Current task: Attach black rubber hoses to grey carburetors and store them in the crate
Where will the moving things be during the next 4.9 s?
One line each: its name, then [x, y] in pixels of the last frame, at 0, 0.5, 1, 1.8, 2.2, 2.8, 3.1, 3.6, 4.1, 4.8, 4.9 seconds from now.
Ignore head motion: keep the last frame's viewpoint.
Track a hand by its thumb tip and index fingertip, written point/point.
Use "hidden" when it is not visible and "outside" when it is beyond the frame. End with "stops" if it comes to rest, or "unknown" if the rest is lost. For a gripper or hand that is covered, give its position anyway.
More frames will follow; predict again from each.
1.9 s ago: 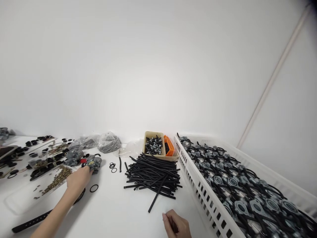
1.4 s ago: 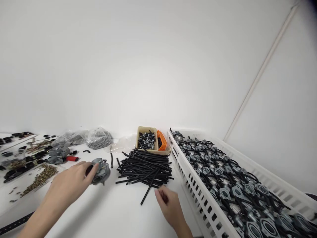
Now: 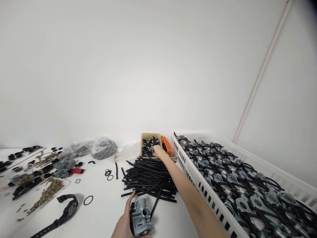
grey carburetor: [141, 218] [142, 184] [142, 150] [141, 153] [141, 153] [144, 154] [142, 152] [141, 152] [144, 153] stops
metal cap with black rubber elbow: hidden [158, 138] [157, 137] [157, 143] [158, 144] [162, 147] [156, 143] [157, 138] [162, 144] [160, 141] [162, 144]
left hand: [151, 236]/[136, 192] [150, 191]/[139, 172] [150, 157]/[141, 139] [148, 160]/[139, 141] [147, 159]/[139, 143] [145, 159]/[141, 143] [149, 156]/[140, 142] [148, 157]/[140, 141] [149, 157]/[143, 142] stops
right hand: [150, 152]/[151, 149] [160, 138]/[158, 137] [151, 144]/[153, 138] [152, 149]/[154, 142] [150, 151]/[154, 143] [149, 149]/[152, 144] [155, 147]/[151, 142] [152, 148]/[153, 141] [150, 150]/[152, 144] [150, 149]/[151, 140] [149, 148]/[151, 141]

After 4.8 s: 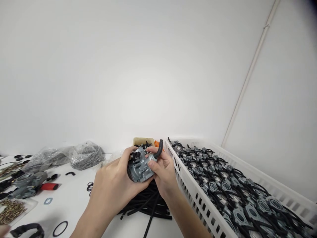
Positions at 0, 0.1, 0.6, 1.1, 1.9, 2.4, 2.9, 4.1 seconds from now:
grey carburetor: [140, 166] [141, 167] [136, 164] [141, 168] [139, 168] [140, 168] [140, 163] [103, 144]
metal cap with black rubber elbow: [158, 151] [161, 155] [152, 153] [161, 154] [161, 160] [160, 160] [157, 155] [75, 123]
left hand: [143, 170]/[138, 152] [143, 171]/[139, 152] [144, 169]/[134, 149] [145, 172]/[140, 152] [148, 175]/[139, 151] [149, 175]/[140, 151] [147, 169]/[138, 149] [105, 136]/[103, 134]
right hand: [147, 162]/[148, 150] [146, 161]/[148, 151] [151, 160]/[151, 155] [144, 163]/[152, 158] [152, 166]/[146, 156] [154, 163]/[145, 157] [149, 156]/[147, 152] [151, 150]/[150, 148]

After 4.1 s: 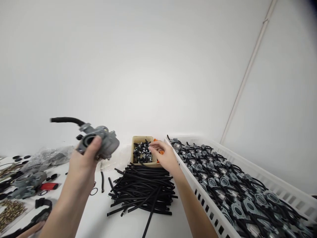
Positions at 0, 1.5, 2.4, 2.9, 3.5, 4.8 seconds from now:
grey carburetor: [100, 142] [103, 141] [115, 145] [122, 147] [117, 146] [116, 148]
metal cap with black rubber elbow: [71, 121] [79, 123] [100, 126] [110, 128] [105, 127] [109, 130]
long black rubber hose: hidden [162, 139] [163, 136] [168, 153] [175, 164] [163, 181]
left hand: [102, 134]/[100, 132] [83, 135]/[105, 129] [107, 137]/[117, 136] [117, 138]/[124, 138] [113, 138]/[120, 138] [123, 144]/[119, 140]
right hand: [149, 147]/[148, 146] [181, 142]/[183, 140] [182, 142]/[183, 139] [147, 147]/[146, 144] [147, 150]/[146, 150] [138, 158]/[140, 159]

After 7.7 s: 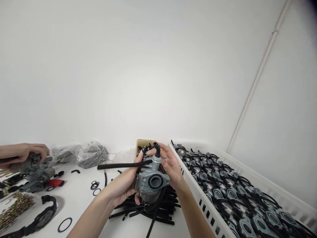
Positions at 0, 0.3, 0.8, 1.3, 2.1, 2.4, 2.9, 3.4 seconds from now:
grey carburetor: [151, 181] [151, 164] [130, 148] [132, 149] [138, 152] [142, 157] [142, 161] [156, 185]
metal cap with black rubber elbow: [158, 151] [151, 139] [136, 133] [136, 134] [136, 135] [140, 136] [141, 136] [164, 157]
long black rubber hose: [136, 165] [138, 166] [146, 166] [145, 164] [148, 160] [150, 163] [146, 170] [153, 204]
left hand: [146, 152]/[158, 164] [146, 148]/[152, 153] [134, 145]/[123, 139] [134, 144]/[128, 140] [136, 147]/[135, 141] [137, 147]/[139, 144] [139, 146]/[145, 151] [156, 161]/[164, 179]
right hand: [164, 163]/[155, 144] [162, 147]/[161, 141] [145, 169]/[139, 160] [148, 166]/[142, 163] [159, 157]/[151, 159] [143, 169]/[154, 144] [151, 161]/[153, 146] [164, 155]/[161, 154]

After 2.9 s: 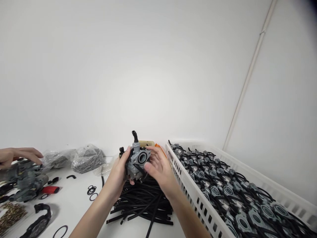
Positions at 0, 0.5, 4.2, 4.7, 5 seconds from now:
grey carburetor: [137, 163] [151, 186] hidden hidden hidden
metal cap with black rubber elbow: [135, 138] [159, 158] hidden hidden hidden
long black rubber hose: [141, 171] [148, 205] hidden hidden hidden
grey carburetor: hidden hidden [45, 190] [60, 187] [65, 186]
left hand: [134, 147]/[140, 152] [151, 162]/[160, 180] [62, 162]/[68, 150] unknown
right hand: [145, 162]/[148, 147] [159, 156]/[156, 154] unknown

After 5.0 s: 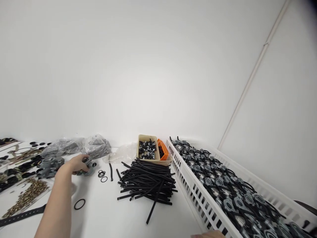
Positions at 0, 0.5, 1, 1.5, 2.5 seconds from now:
grey carburetor: [86, 166] [79, 126] [54, 130] [86, 124] [138, 147]
metal cap with black rubber elbow: hidden hidden hidden [154, 136] [158, 145]
left hand: [95, 158]/[92, 157] [80, 122]/[81, 123] [66, 124]/[65, 126] [110, 129]/[88, 112] [138, 154]/[142, 134]

